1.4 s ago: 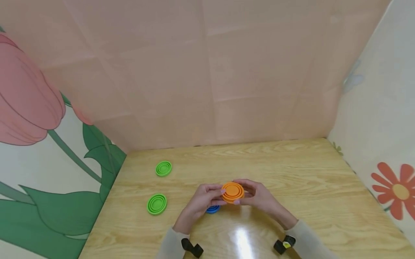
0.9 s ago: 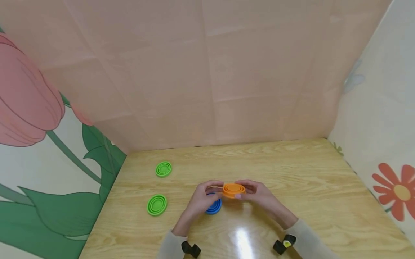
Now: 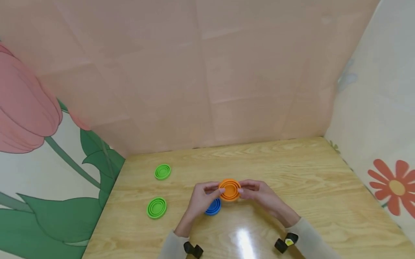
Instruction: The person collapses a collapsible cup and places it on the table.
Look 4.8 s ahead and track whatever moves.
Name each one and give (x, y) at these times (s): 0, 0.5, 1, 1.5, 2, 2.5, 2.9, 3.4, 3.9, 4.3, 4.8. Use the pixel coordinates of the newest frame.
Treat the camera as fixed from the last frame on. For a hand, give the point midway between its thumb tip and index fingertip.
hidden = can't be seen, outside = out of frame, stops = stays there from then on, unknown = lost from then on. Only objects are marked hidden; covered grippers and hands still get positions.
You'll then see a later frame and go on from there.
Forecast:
orange collapsible cup: (230, 190) (230, 192) (229, 194) (229, 194) (229, 191) (223, 185) (217, 179) (211, 173) (208, 168) stops
left hand: (232, 186) (231, 188) (231, 191) (228, 191) (228, 188) (223, 182) (217, 177) (212, 172) (209, 167) stops
right hand: (245, 188) (245, 190) (243, 193) (244, 191) (244, 189) (238, 184) (233, 178) (227, 172) (223, 166) stops

